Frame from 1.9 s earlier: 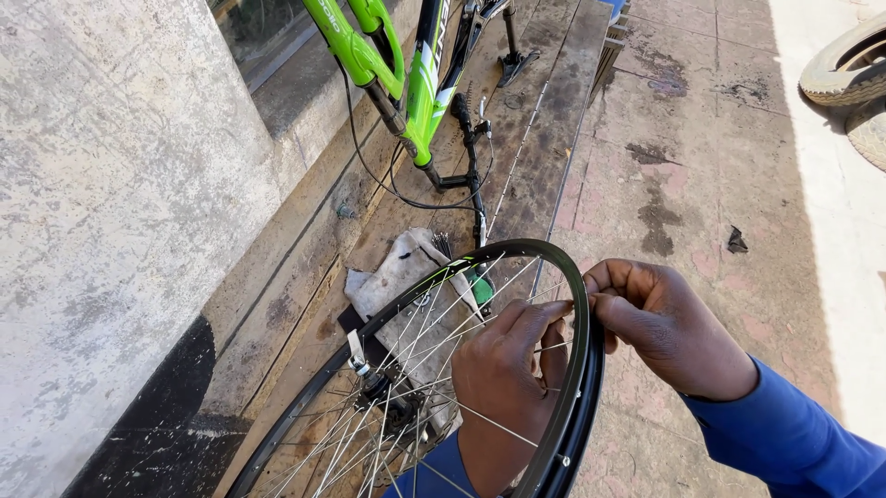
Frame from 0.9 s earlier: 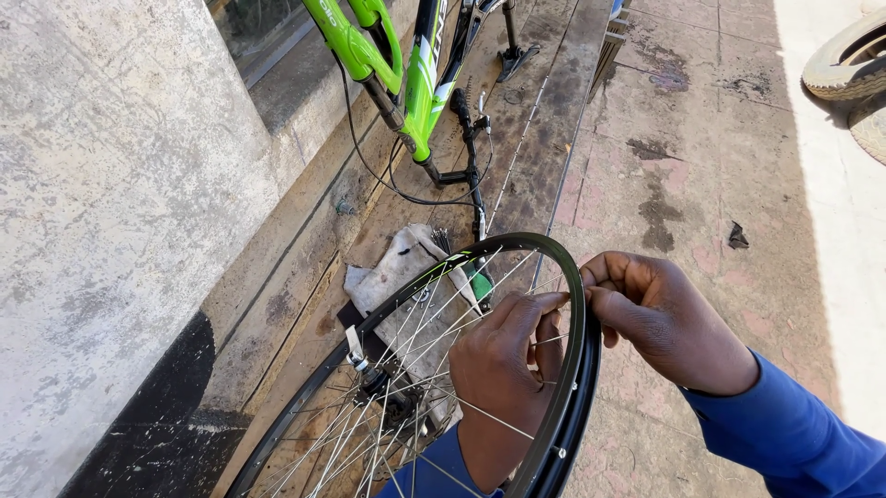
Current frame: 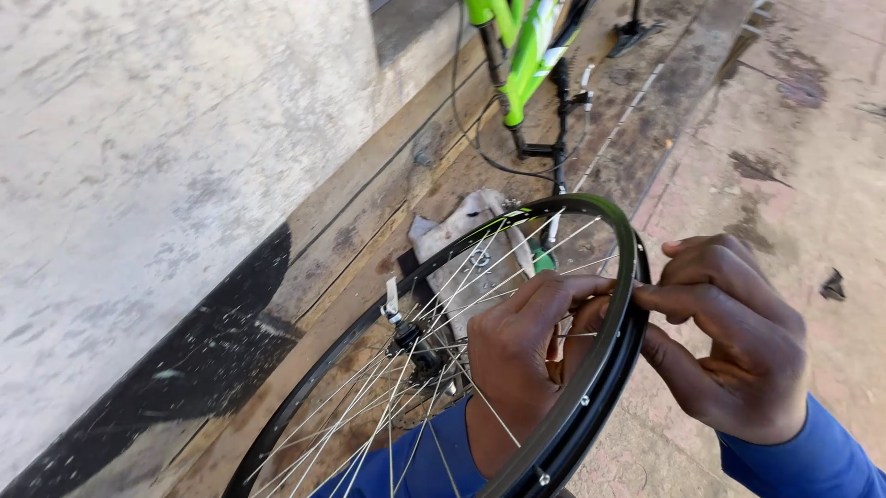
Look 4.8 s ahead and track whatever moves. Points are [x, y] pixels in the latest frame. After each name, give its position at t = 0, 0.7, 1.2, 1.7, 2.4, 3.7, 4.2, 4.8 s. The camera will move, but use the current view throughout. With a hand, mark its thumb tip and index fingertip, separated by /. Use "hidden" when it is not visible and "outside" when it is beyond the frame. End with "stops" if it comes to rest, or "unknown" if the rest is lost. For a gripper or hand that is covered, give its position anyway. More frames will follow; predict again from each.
black spoked bicycle wheel: [422, 353] [302, 363] [305, 329] [346, 304] [389, 314] [432, 317] [436, 322] [440, 325]
left hand: [598, 299]/[612, 284] [374, 279]/[443, 252] [449, 258]/[451, 232] [485, 338]/[346, 322] [540, 274]/[546, 266] [623, 308]/[630, 322] [631, 315]/[641, 324] [633, 320]/[651, 337]
right hand: [632, 333]/[637, 300] [475, 254]/[484, 233] [485, 239]/[503, 226] [522, 241]/[536, 228] [574, 247]/[587, 245] [658, 332]/[668, 305] [661, 346]/[677, 313] [662, 351]/[674, 324]

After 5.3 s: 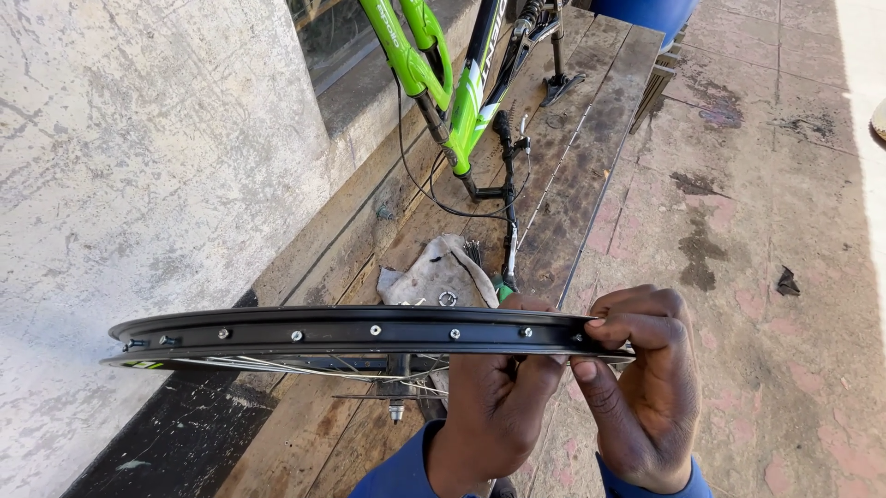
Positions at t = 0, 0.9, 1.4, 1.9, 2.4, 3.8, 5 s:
black spoked bicycle wheel: [396, 362] [394, 368] [391, 367] [393, 368] [396, 369] [386, 429] outside
left hand: [561, 335]/[570, 348] [559, 337]/[570, 359] [556, 335]/[568, 357] [557, 335]/[564, 355] [563, 335]/[580, 363] [538, 397]/[552, 408] [387, 465]/[442, 475]
right hand: [585, 359]/[596, 333] [584, 368]/[589, 339] [580, 368]/[585, 339] [583, 365]/[589, 338] [586, 370]/[593, 340] [597, 394]/[587, 328] [506, 433]/[488, 325]

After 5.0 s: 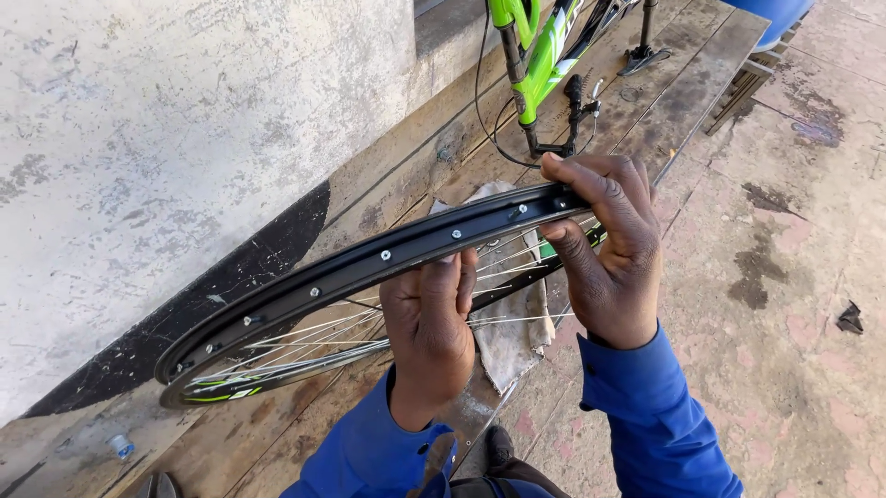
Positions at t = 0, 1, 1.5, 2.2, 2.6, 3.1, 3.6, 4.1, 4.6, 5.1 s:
black spoked bicycle wheel: [401, 297] [397, 276] [409, 263] [388, 257] [376, 256] [335, 254] [330, 244] [342, 240] [336, 242] [344, 239]
dirty grey rag: [505, 297] [505, 297] [505, 297] [505, 297] [505, 297] [492, 281] [488, 283] [485, 285] [501, 289] [492, 288]
loose silver spoke: hidden [480, 279] [505, 238] [511, 188] [465, 218] hidden hidden hidden hidden hidden
left hand: [448, 254]/[487, 279] [425, 239]/[412, 178] [464, 230]/[428, 169] [456, 249]/[395, 186] [419, 254]/[365, 193] [364, 232]/[317, 217] [358, 219]/[309, 210] [375, 220]/[330, 204] [362, 224]/[310, 204] [375, 222]/[326, 200]
right hand: [551, 225]/[548, 163] [506, 277]/[505, 270] [547, 223]/[540, 217] [497, 200]/[493, 183] [471, 203]/[487, 198] [517, 275]/[548, 241] [466, 310]/[477, 280] [486, 303]/[502, 280] [542, 312]/[555, 315] [498, 269]/[505, 251]

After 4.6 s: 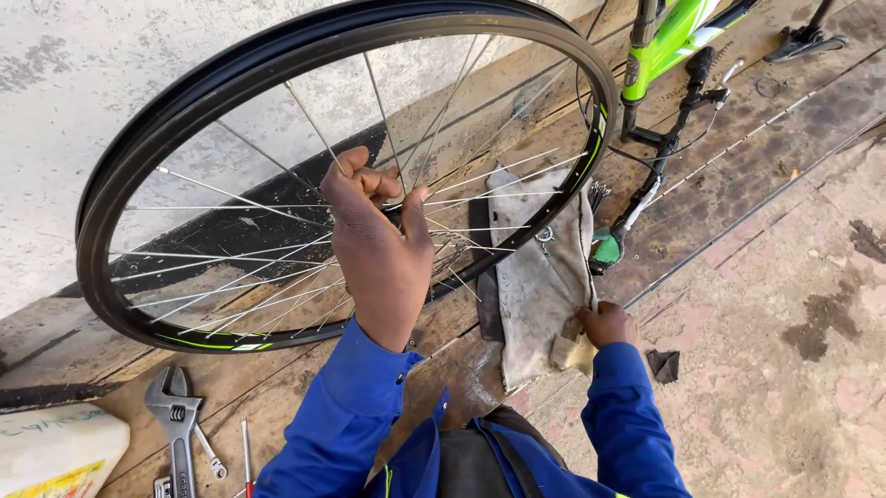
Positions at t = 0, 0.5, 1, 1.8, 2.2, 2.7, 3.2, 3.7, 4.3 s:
round metal spoke key: [544, 235] hidden hidden [568, 202] hidden hidden hidden hidden hidden
left hand: [414, 191]/[360, 157] [430, 193]/[380, 157] [432, 198]/[384, 167] [402, 185]/[345, 156] [409, 185]/[351, 153] [421, 190]/[370, 156] [420, 189]/[368, 154] [421, 180]/[370, 145] [424, 183]/[373, 147]
right hand: [580, 314]/[593, 320] [547, 255]/[560, 238] [555, 240]/[559, 243] [564, 231]/[563, 223] [546, 258]/[540, 244] [545, 252]/[544, 256] [565, 243]/[566, 237] [556, 244]/[560, 253] [569, 248]/[563, 250]

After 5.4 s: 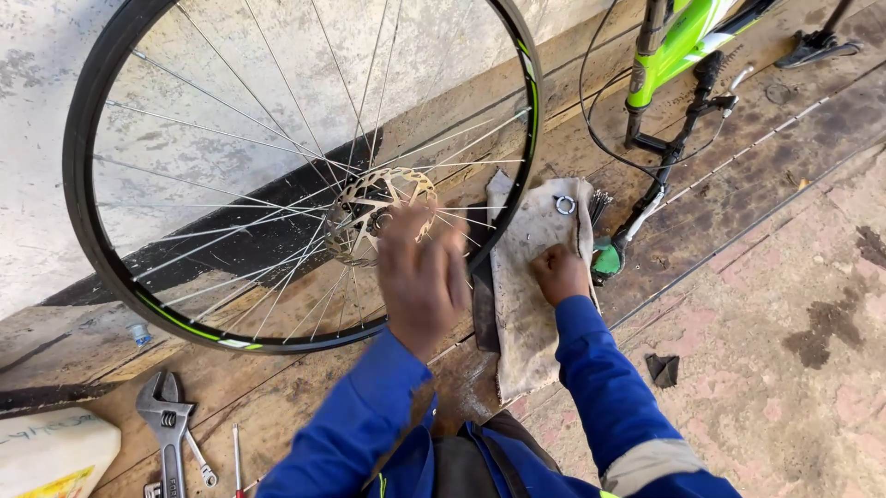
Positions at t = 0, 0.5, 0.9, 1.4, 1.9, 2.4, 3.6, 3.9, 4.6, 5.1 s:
black spoked bicycle wheel: [353, 194] [353, 194] [353, 194] [353, 194] [353, 194] [353, 194] [353, 194] [363, 186] [390, 200] [424, 226]
dirty grey rag: [534, 288] [541, 285] [546, 279] [553, 289] [532, 306] stops
loose silver spoke: hidden hidden hidden hidden hidden hidden hidden [490, 139] [517, 86] [512, 160]
left hand: [458, 237]/[462, 221] [535, 316]/[532, 295] [534, 305]/[529, 280] [530, 309]/[515, 287] [520, 305]/[524, 305] [388, 192]/[392, 166] [350, 117]/[366, 97] [319, 185]/[330, 164] [359, 168]/[382, 153] [437, 223]/[441, 211]
right hand: [548, 260]/[552, 268] [551, 266]/[549, 265] [557, 258]/[556, 259] [534, 236]/[540, 240] [563, 250]/[555, 253] [520, 313]/[502, 306] [507, 254]/[490, 259] [483, 154]/[466, 173] [475, 105]/[465, 127] [463, 180]/[465, 193]

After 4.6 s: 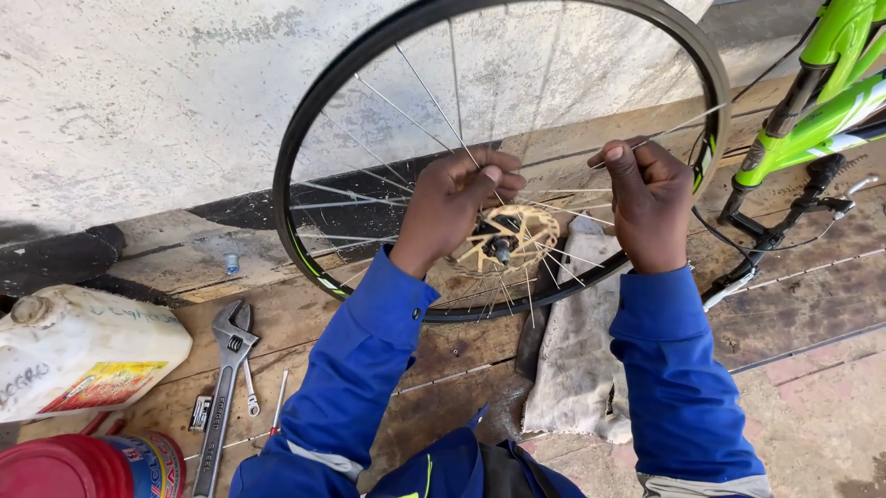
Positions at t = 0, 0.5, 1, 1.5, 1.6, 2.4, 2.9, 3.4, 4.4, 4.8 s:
black spoked bicycle wheel: [496, 208] [523, 237] [523, 246] [522, 250] [526, 254] [527, 263] [523, 254] [530, 266] [604, 316] [610, 323]
loose silver spoke: [658, 134] [656, 192] [667, 235] [647, 240] [655, 245] [673, 263] [682, 248] [696, 260] hidden hidden
left hand: [497, 169]/[518, 163] [558, 232]/[564, 222] [565, 259]/[570, 248] [556, 263]/[563, 255] [560, 270]/[568, 263] [574, 279]/[586, 274] [567, 270]/[579, 261] [588, 289]/[597, 279] [653, 371]/[661, 337] outside/[613, 452]
right hand: [614, 142]/[594, 159] [607, 197]/[599, 210] [639, 240]/[623, 231] [559, 282]/[548, 269] [558, 288]/[544, 278] [557, 295]/[540, 293] [669, 283]/[658, 278] [648, 288]/[673, 275] [663, 337]/[657, 332] [670, 328]/[683, 363]

